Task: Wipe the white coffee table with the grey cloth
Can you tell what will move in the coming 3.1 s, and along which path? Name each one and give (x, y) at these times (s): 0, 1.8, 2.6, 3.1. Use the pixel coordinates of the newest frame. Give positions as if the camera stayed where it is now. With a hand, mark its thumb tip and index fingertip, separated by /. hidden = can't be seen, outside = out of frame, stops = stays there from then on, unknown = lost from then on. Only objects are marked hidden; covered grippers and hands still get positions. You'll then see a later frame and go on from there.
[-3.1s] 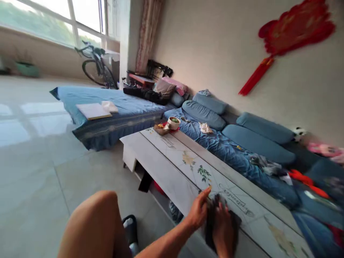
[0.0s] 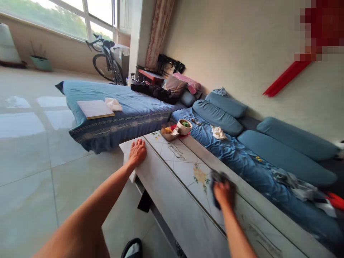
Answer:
grey cloth: (221, 186) outside outside outside
right hand: (213, 178)/(212, 183) outside outside outside

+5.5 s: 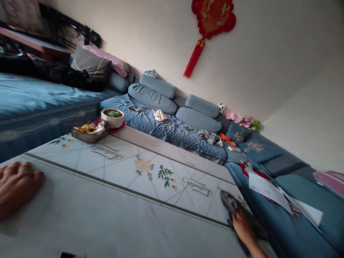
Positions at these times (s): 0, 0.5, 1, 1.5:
grey cloth: (236, 211) (133, 176) (220, 190) (113, 223)
right hand: (227, 203)/(224, 205) (129, 183)/(128, 170) (210, 179)/(207, 179) (102, 247)/(106, 213)

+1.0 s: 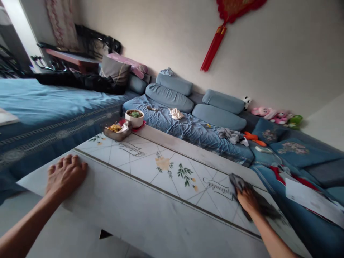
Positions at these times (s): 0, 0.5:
grey cloth: (246, 196) (139, 213)
right hand: (234, 182)/(230, 183) (131, 233)/(133, 204)

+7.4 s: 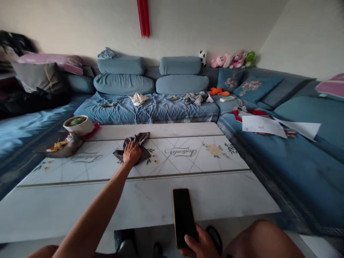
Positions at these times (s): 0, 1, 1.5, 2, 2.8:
grey cloth: (133, 149) (130, 158) (114, 155) (112, 171) (128, 173)
smartphone: (184, 218) (183, 213) (182, 207) stops
left hand: (140, 149)/(139, 142) (138, 158)/(136, 150) (122, 153)/(122, 147) (115, 172)/(119, 161) (130, 175)/(135, 162)
right hand: (187, 234)/(182, 225) (184, 243)/(183, 229) (219, 216)/(220, 235) (215, 166)/(216, 174) (211, 164)/(215, 171)

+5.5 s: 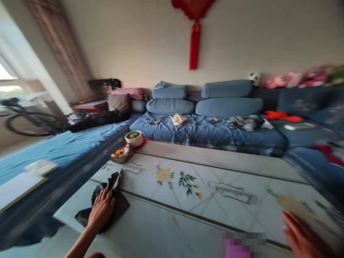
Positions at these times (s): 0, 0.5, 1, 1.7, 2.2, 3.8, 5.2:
grey cloth: (104, 203) (209, 185) (196, 162) (169, 164) (205, 189) outside (116, 203)
left hand: (112, 196)/(113, 187) (209, 187)/(211, 177) (202, 162)/(200, 156) (175, 165)/(173, 159) (206, 194)/(210, 182) outside (113, 212)/(122, 195)

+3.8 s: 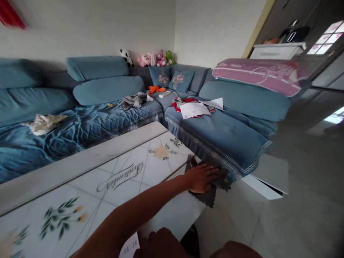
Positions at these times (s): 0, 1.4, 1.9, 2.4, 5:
grey cloth: (205, 179) outside outside outside outside
left hand: (212, 187)/(220, 176) outside outside outside outside
right hand: (133, 256)/(142, 257) outside unknown

